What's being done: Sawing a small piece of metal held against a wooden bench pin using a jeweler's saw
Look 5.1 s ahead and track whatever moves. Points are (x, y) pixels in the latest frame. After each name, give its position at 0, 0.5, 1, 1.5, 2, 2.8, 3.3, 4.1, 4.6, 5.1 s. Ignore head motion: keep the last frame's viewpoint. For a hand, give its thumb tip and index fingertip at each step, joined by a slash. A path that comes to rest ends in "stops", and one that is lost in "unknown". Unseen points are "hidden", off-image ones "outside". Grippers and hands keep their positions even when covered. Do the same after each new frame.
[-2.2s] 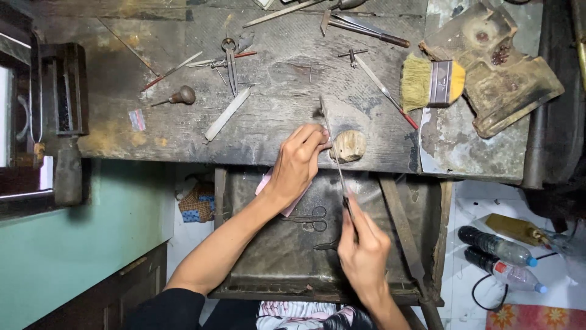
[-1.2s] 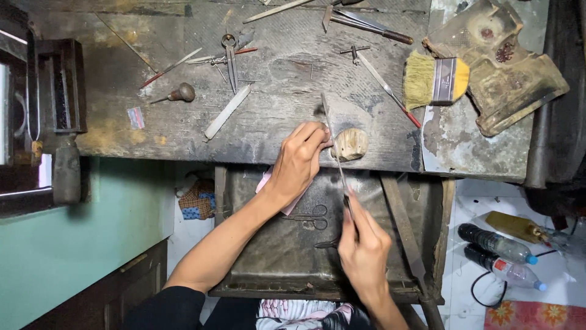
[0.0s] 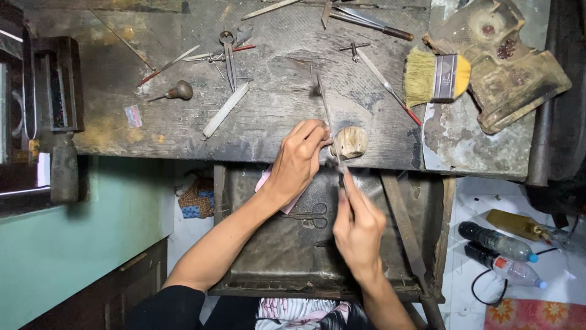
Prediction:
jeweler's saw: (333, 141) (339, 157) (336, 148) (341, 162) (334, 147) (341, 165) (336, 155) (339, 165) (336, 151) (340, 158)
right hand: (344, 194)/(346, 171) (349, 213)/(352, 195) (346, 203)/(349, 183) (350, 218)/(354, 197) (345, 202)/(347, 179) (352, 221)/(354, 201) (349, 211)/(349, 188) (350, 219)/(352, 197) (344, 203)/(348, 179) (351, 209)/(353, 190)

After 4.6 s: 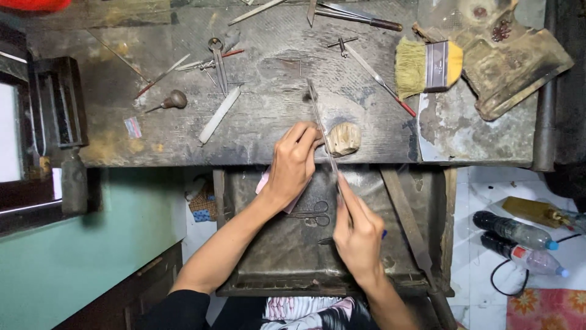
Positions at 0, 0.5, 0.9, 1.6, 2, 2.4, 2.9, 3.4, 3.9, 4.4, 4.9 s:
jeweler's saw: (329, 148) (333, 155) (328, 144) (332, 149) (353, 153) (364, 153) (313, 154) (317, 152) (318, 159) (326, 166) (378, 155)
left hand: (315, 136)/(317, 140) (319, 136)/(318, 140) (315, 135)/(317, 140) (314, 136)/(317, 140) (318, 134)/(323, 122) (318, 135)/(322, 127) (313, 138)/(322, 132) (318, 137)/(323, 136) (314, 136)/(323, 130) (317, 137)/(321, 132) (322, 139)/(318, 136)
right hand: (340, 200)/(341, 176) (347, 206)/(348, 187) (341, 196)/(343, 175) (345, 203)/(347, 185) (357, 211)/(357, 199) (366, 210)/(366, 197) (347, 195)/(347, 178) (348, 192)/(342, 174) (349, 202)/(347, 185) (354, 209)/(354, 194) (369, 201)/(360, 212)

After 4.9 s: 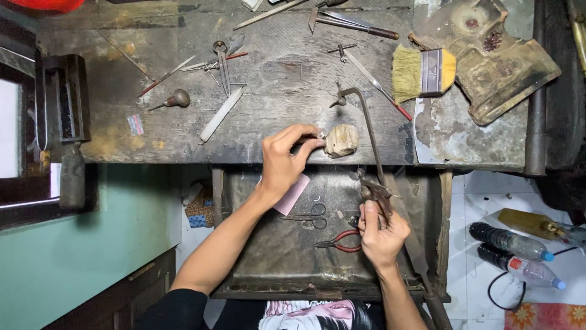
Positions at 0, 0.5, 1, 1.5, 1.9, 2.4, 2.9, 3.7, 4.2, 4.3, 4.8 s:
jeweler's saw: (376, 158) (378, 158) (382, 157) (382, 157) (354, 167) (348, 165) (335, 175) (376, 173) (393, 158) (393, 155) (352, 154)
small silver ring: (321, 135) (319, 136) (318, 135) (308, 139) (308, 139) (308, 139) (308, 139) (308, 139) (326, 132) stops
white wax candle: (222, 115) (222, 115) (222, 115) (222, 115) (222, 115) (230, 114) (305, 181) (203, 94) (194, 101) stops
left hand: (322, 140)/(319, 137) (321, 141)/(318, 128) (322, 143)/(316, 127) (313, 167)/(308, 171) (292, 180)/(291, 165) (225, 122)/(226, 117) (303, 179)/(314, 167) (229, 112)/(229, 102) (327, 135)/(328, 128) (325, 135)/(325, 128) (319, 134)/(320, 135)
right hand: (367, 203)/(358, 214) (369, 202)/(366, 190) (369, 202)/(367, 189) (370, 203)/(369, 188) (361, 210)/(372, 178) (350, 216)/(352, 196) (339, 223)/(337, 207) (358, 223)/(364, 201) (361, 224)/(386, 191) (358, 222)/(384, 188) (350, 205)/(352, 190)

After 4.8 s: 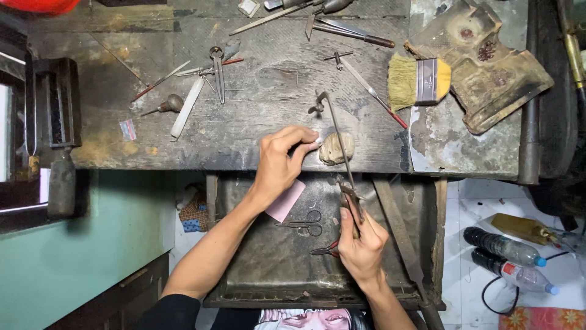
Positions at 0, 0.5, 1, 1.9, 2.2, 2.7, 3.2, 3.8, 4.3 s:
jeweler's saw: (347, 161) (330, 157) (324, 156) (322, 146) (324, 152) (325, 158) (321, 145) (328, 157) (324, 154)
right hand: (345, 213)/(347, 198) (337, 205)/(337, 193) (336, 207)/(337, 188) (330, 198)/(334, 176) (331, 203)/(335, 183) (335, 214)/(339, 187) (331, 196)/(334, 173) (334, 209)/(339, 189) (330, 207)/(335, 179)

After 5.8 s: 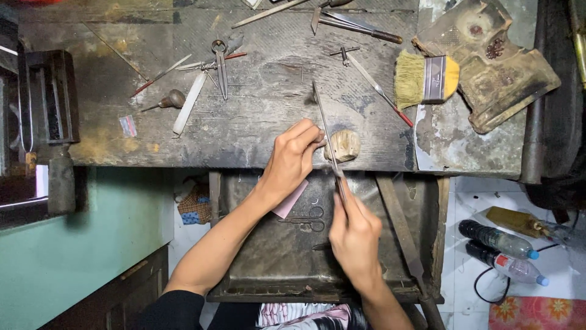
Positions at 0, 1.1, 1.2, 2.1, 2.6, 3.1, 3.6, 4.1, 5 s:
jeweler's saw: (331, 148) (330, 152) (336, 166) (350, 153) (341, 157) (330, 155) (330, 157) (328, 151) (381, 161)
left hand: (315, 139)/(314, 148) (315, 139)/(314, 148) (311, 139)/(313, 147) (323, 137)/(326, 129) (321, 139)/(321, 138) (319, 140)/(319, 141) (318, 139)/(318, 143) (319, 138)/(318, 143) (323, 142)/(321, 132)
right hand: (335, 199)/(340, 178) (336, 203)/(340, 178) (344, 221)/(346, 198) (353, 208)/(352, 196) (345, 209)/(348, 194) (340, 207)/(342, 187) (339, 210)/(342, 189) (337, 200)/(341, 178) (372, 211)/(381, 199)

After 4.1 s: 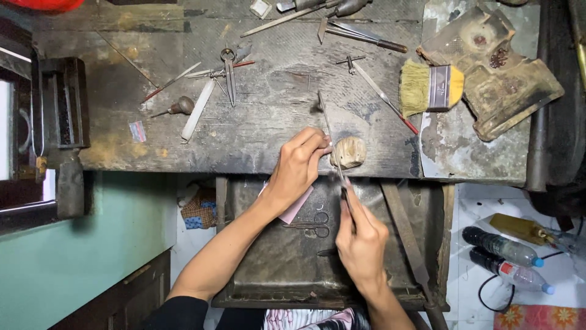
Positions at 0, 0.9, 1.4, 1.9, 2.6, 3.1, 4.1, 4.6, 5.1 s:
jeweler's saw: (335, 158) (387, 168) (412, 168) (419, 168) (398, 169) (351, 182) (387, 178) (367, 178) (402, 175)
small silver ring: (331, 144) (328, 142) (314, 143) (308, 142) stops
white wax candle: (198, 110) (198, 110) (198, 110) (198, 110) (202, 94) (324, 197) (236, 70) stops
left hand: (326, 145)/(325, 150) (330, 148)/(328, 138) (319, 151)/(319, 136) (328, 194)/(338, 176) (204, 102)/(198, 77) (336, 189)/(342, 180) (354, 10)/(345, 20) unknown
right hand: (343, 206)/(347, 184) (378, 217)/(387, 205) (387, 218)/(392, 208) (388, 218)/(397, 206) (378, 219)/(379, 214) (356, 229)/(362, 221) (373, 227)/(379, 214) (370, 225)/(371, 219) (379, 226)/(389, 212)

